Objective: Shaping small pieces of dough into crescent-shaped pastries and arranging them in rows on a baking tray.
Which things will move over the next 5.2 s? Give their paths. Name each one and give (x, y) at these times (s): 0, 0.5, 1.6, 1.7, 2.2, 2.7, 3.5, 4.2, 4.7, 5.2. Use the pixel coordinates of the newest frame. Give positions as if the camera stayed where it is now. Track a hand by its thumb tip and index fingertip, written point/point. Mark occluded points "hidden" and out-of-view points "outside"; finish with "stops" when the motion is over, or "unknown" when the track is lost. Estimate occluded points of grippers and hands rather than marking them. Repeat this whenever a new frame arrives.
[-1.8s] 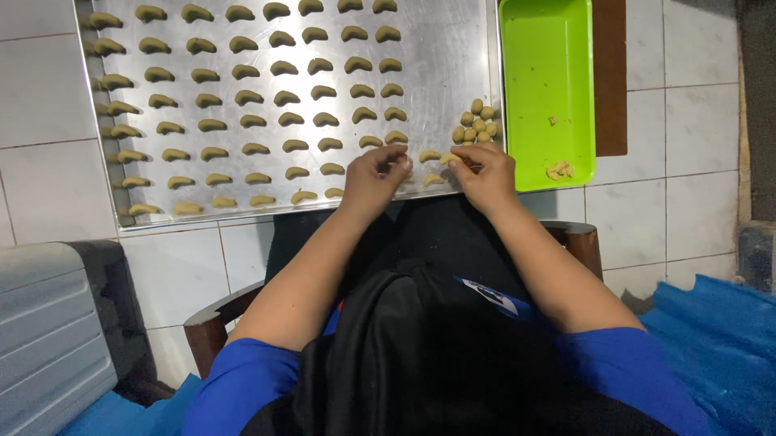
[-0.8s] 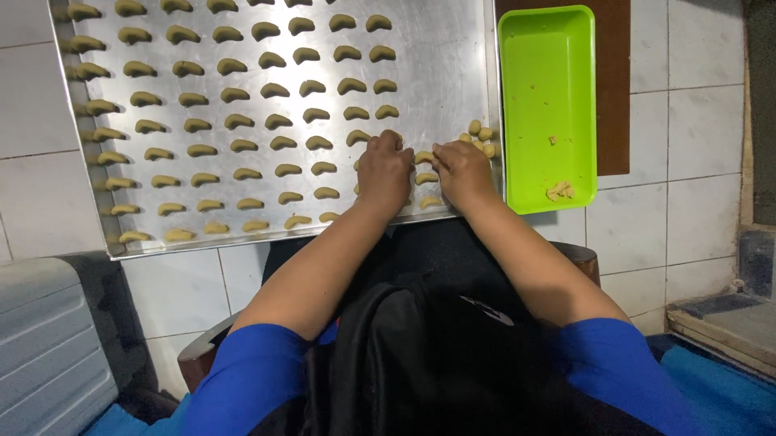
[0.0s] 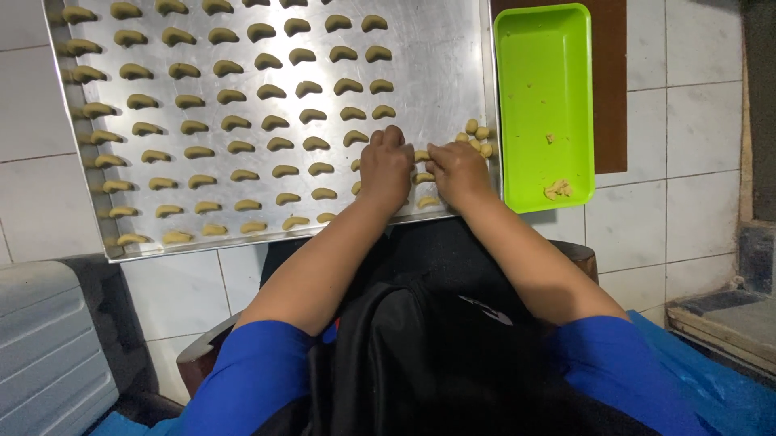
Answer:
small dough piece: hidden (444, 152) hidden hidden hidden (410, 241) (418, 237) hidden hidden hidden
left hand: (406, 165)/(407, 154) (378, 161)/(369, 142) (385, 186)/(442, 179) (373, 183)/(431, 176) (356, 186)/(443, 184) (383, 183)/(443, 181) (383, 179)/(457, 189) (395, 174)/(460, 175) (369, 180)/(455, 179) (385, 184)/(470, 193)
right hand: (430, 164)/(427, 152) (445, 161)/(445, 142) (382, 238)/(410, 167) (369, 294)/(390, 201) (382, 255)/(418, 166) (410, 253)/(410, 243) (521, 178)/(515, 174) (394, 276)/(404, 190) (391, 255)/(422, 175) (383, 248)/(416, 184)

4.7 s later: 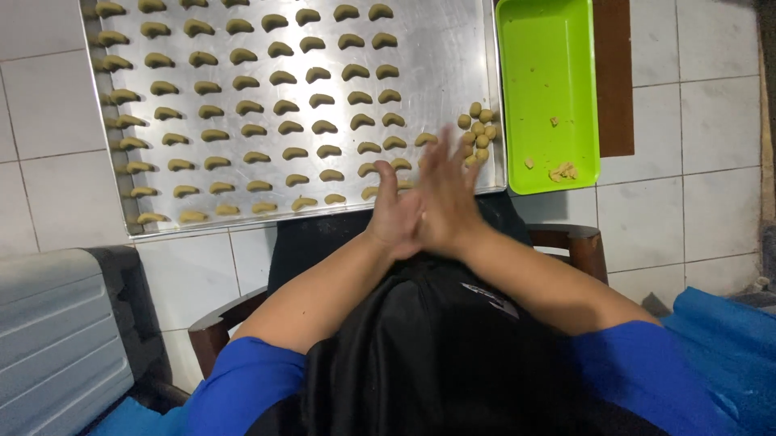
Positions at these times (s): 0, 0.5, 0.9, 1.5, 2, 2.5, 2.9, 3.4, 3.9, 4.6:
left hand: (373, 153)/(458, 154) (387, 154)/(472, 166) (373, 164)/(465, 172) (357, 169)/(455, 175) (305, 216)/(406, 202) (304, 209)/(395, 207) (321, 206)/(404, 202) (310, 200)/(406, 199) (317, 287)/(354, 204) (305, 207)/(402, 199)
right hand: (394, 228)/(424, 148) (386, 221)/(418, 154) (370, 257)/(399, 172) (387, 222)/(431, 141) (322, 295)/(335, 198) (329, 308)/(315, 235) (331, 293)/(341, 200) (329, 247)/(375, 166) (329, 307)/(348, 203) (322, 287)/(351, 197)

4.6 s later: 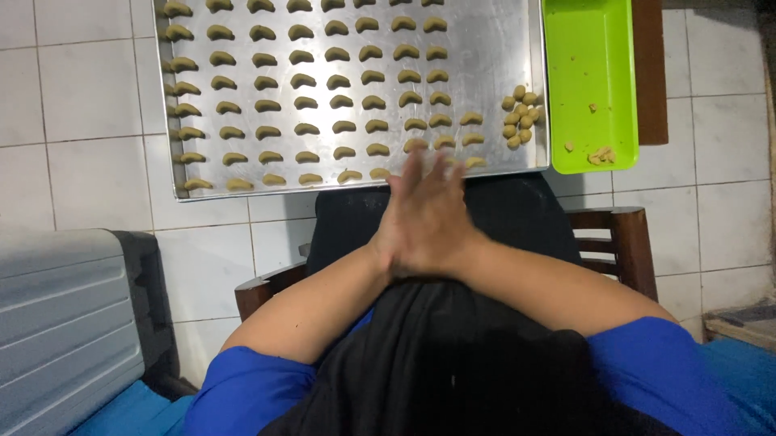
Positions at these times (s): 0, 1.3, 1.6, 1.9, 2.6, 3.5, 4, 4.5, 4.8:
left hand: (368, 163)/(459, 163) (406, 162)/(489, 173) (409, 153)/(491, 150) (414, 158)/(501, 152) (430, 158)/(501, 155) (412, 163)/(486, 154) (415, 165)/(500, 157) (417, 165)/(503, 166) (412, 156)/(509, 157)
right hand: (379, 245)/(416, 153) (512, 200)/(482, 105) (427, 275)/(428, 175) (432, 271)/(435, 184) (436, 246)/(463, 148) (438, 270)/(452, 169) (449, 218)/(484, 125) (436, 222)/(464, 133) (445, 214)/(455, 127)

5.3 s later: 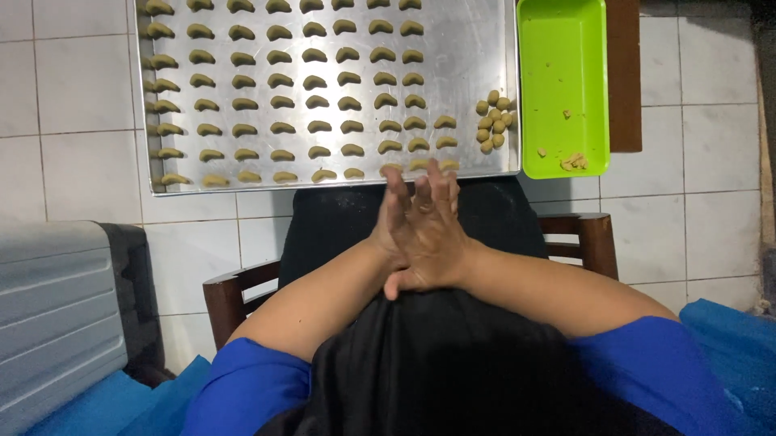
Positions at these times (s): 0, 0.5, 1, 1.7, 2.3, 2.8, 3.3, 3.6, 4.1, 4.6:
left hand: (378, 164)/(452, 161) (370, 165)/(445, 149) (378, 170)/(441, 144) (369, 168)/(443, 150) (378, 158)/(431, 141) (365, 170)/(443, 154) (377, 174)/(433, 142) (374, 168)/(439, 132) (385, 207)/(425, 144) (381, 201)/(429, 148)
right hand: (386, 288)/(395, 184) (399, 242)/(429, 152) (408, 206)/(446, 123) (412, 224)/(443, 137) (385, 244)/(407, 146) (402, 224)/(422, 148) (402, 192)/(449, 122) (405, 199)/(447, 127) (401, 205)/(448, 124) (398, 249)/(423, 156)

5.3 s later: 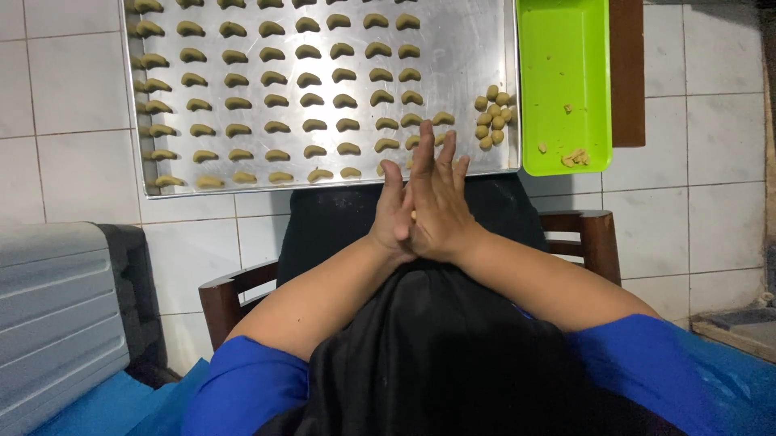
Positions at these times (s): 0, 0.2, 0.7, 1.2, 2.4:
small dough piece: (413, 214) (420, 202) (430, 184) hidden (440, 103)
left hand: (378, 180)/(442, 132) (374, 149)/(444, 143) (405, 134)/(429, 131) (438, 130)/(442, 120) (424, 112)/(428, 103)
right hand: (391, 207)/(442, 116) (407, 191)/(445, 110) (424, 186)/(424, 171) (441, 161)/(435, 158) (450, 110)/(445, 102)

